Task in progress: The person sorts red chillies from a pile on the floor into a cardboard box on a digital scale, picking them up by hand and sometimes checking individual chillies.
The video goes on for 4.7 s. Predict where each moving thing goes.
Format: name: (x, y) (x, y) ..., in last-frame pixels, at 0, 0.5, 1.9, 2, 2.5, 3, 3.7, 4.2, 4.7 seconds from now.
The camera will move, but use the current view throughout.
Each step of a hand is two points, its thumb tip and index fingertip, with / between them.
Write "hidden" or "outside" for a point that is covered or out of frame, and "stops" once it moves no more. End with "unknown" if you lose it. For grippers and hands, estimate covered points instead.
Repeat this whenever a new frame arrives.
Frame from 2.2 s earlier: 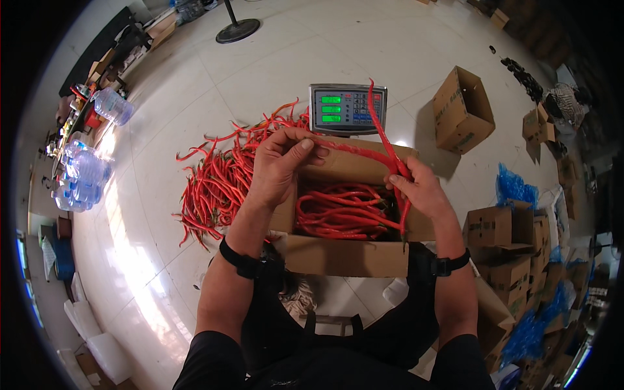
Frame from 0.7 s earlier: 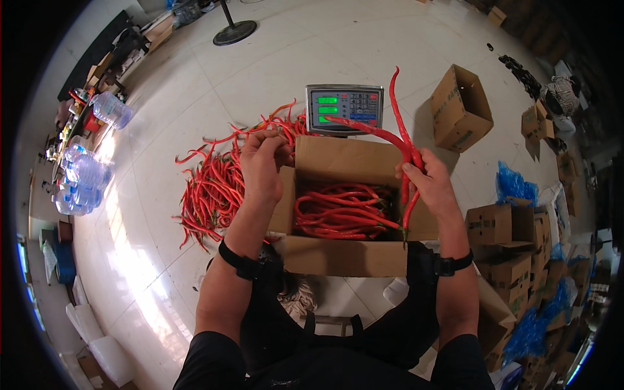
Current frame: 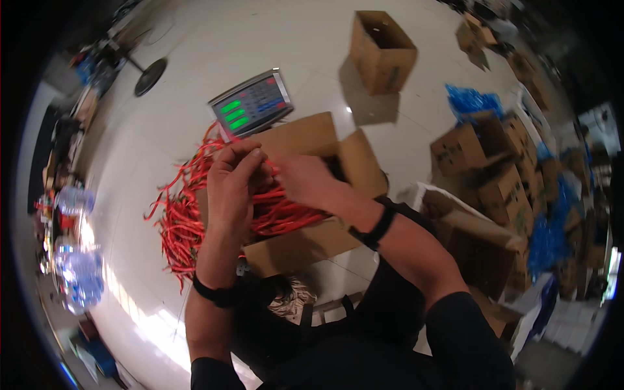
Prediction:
long red chilli: (265, 146) (242, 169) (281, 162) (262, 162) (244, 181) (247, 179) (251, 181) (262, 187) (261, 194)
long red chilli: hidden hidden (288, 152) (272, 152) (257, 168) (268, 161) (264, 178) stops
left hand: (255, 149)/(257, 143) (441, 195)/(442, 196) (253, 182)/(245, 174) (249, 178)/(248, 175) (255, 184)/(256, 171) (260, 183)/(262, 170) (256, 183)/(259, 173) (245, 177)/(248, 169) (243, 175)/(247, 170)
right hand: (282, 177)/(280, 173) (262, 199)/(263, 187) (293, 168)/(297, 159) (285, 171)/(289, 161) (278, 184)/(276, 175) (286, 175)/(287, 167) (292, 182)/(287, 171) (291, 182)/(287, 172) (285, 191)/(279, 182)

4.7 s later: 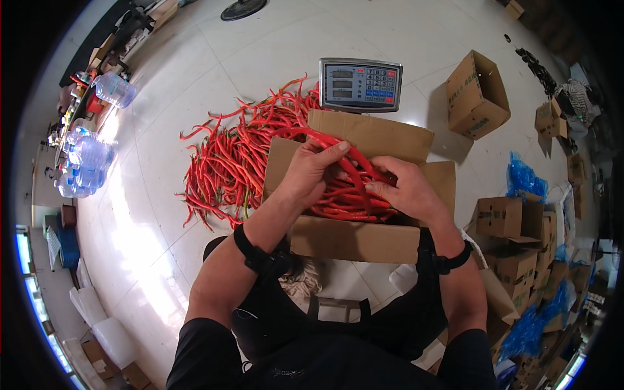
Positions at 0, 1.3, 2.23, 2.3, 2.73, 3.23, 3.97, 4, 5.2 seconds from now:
long red chilli: (351, 172) (357, 144) (373, 165) (372, 165) (372, 163) hidden hidden hidden hidden
long red chilli: (361, 160) (370, 149) (365, 156) (365, 156) (363, 154) (361, 158) (364, 154) (364, 155) (351, 153)
left hand: (344, 145)/(348, 142) (361, 145)/(363, 136) (358, 141)/(362, 136) (357, 142)/(361, 136) (355, 140)/(358, 136) (359, 143)/(356, 144) (366, 161)/(363, 151) (365, 161)/(363, 151) (356, 159)/(360, 152)
right hand: (375, 181)/(371, 169) (372, 172)/(376, 155) (388, 185)/(389, 178) (389, 184)/(390, 177) (392, 181)/(391, 173) (386, 188)/(384, 177) (392, 155)/(393, 145) (393, 156)/(393, 147) (478, 163)/(476, 158)

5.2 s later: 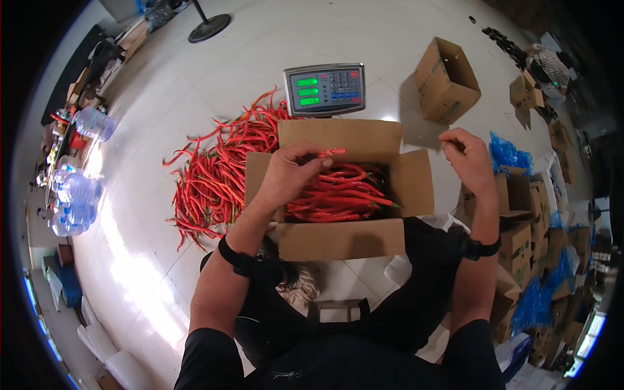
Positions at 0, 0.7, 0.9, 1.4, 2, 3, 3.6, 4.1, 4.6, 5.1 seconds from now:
long red chilli: (320, 157) (324, 157) (322, 156) (325, 157) (332, 165) (334, 165) (332, 160) (323, 163) (331, 155) (339, 164)
left hand: (325, 162)/(328, 154) (331, 164)/(329, 153) (332, 164)/(329, 154) (334, 168)/(329, 158) (341, 170)/(338, 159) (334, 169)/(330, 161) (334, 164)/(327, 159) (306, 139)/(306, 136) (312, 143)/(311, 129) (290, 125)/(308, 132)
right hand: (447, 145)/(444, 140) (468, 213)/(469, 210) (434, 192)/(435, 189) (338, 150)/(338, 152) (351, 151)/(349, 152) (359, 160)/(357, 150) (393, 125)/(391, 133) (329, 190)/(330, 175) (338, 176)/(337, 162) (341, 181)/(342, 172)

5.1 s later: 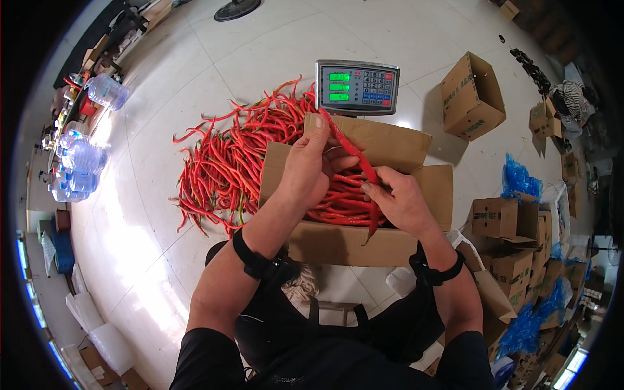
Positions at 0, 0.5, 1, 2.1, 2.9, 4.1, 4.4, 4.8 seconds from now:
long red chilli: (368, 170) (370, 184) (368, 182) (357, 187) (360, 170) (390, 142) (362, 185) hidden
left hand: (323, 121)/(341, 131) (348, 141)/(345, 133) (328, 123)/(344, 133) (334, 127)/(336, 128) (338, 137)/(336, 124) (279, 112)/(271, 105) (272, 108)/(268, 106) (285, 122)/(266, 109)
right hand: (367, 187)/(368, 178) (368, 191)/(358, 188) (367, 190)/(359, 189) (358, 209)/(355, 200) (376, 194)/(376, 178) (410, 162)/(412, 151) (388, 198)/(387, 186) (394, 198)/(397, 188)

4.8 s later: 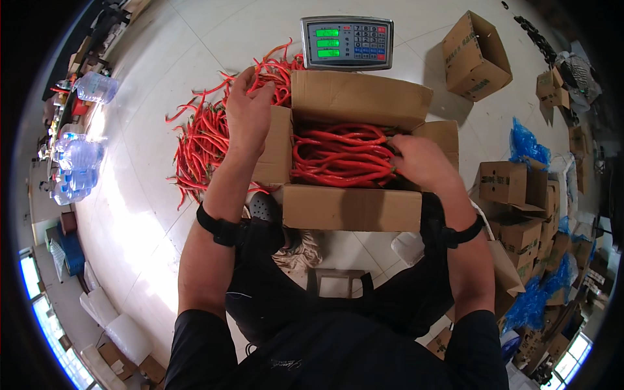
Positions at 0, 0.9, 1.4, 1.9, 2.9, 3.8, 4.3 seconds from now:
handful of red chillies: hidden hidden hidden hidden (245, 142) (216, 137) (200, 85)
left hand: (268, 82)/(249, 72) (256, 161)/(243, 163) (253, 140)/(241, 143) (234, 154)/(235, 152) (260, 135)/(241, 143) (220, 130)/(223, 133) (196, 60)/(213, 57)
right hand: (394, 157)/(397, 146) (384, 153)/(382, 135) (374, 156)/(373, 138) unknown

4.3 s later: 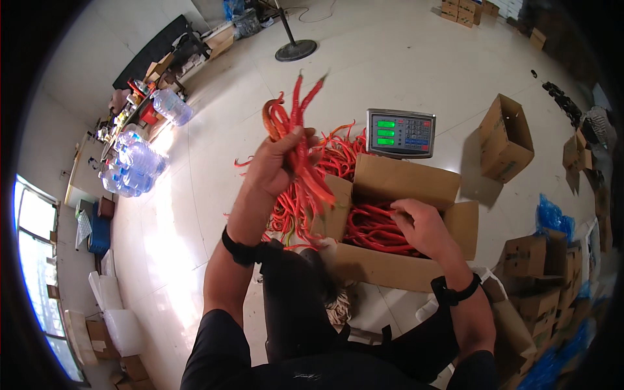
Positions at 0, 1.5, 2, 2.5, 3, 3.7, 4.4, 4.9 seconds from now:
handful of red chillies: (295, 148) (359, 177) (363, 172) (367, 191) (373, 202) (355, 185) (366, 182) (378, 193)
left hand: (297, 129)/(306, 130) (372, 166)/(376, 164) (386, 177)/(381, 170) (382, 179)/(382, 178) (390, 188)/(390, 186) (367, 161)/(372, 163) (379, 176)/(383, 175) (390, 215)/(390, 204)
right hand: (396, 218)/(397, 208) (400, 202)/(404, 196) (406, 202)/(409, 202) (400, 221)/(402, 217) (393, 234)/(394, 230) (500, 225)/(500, 223) (487, 230)/(485, 234) (404, 185)/(401, 189)

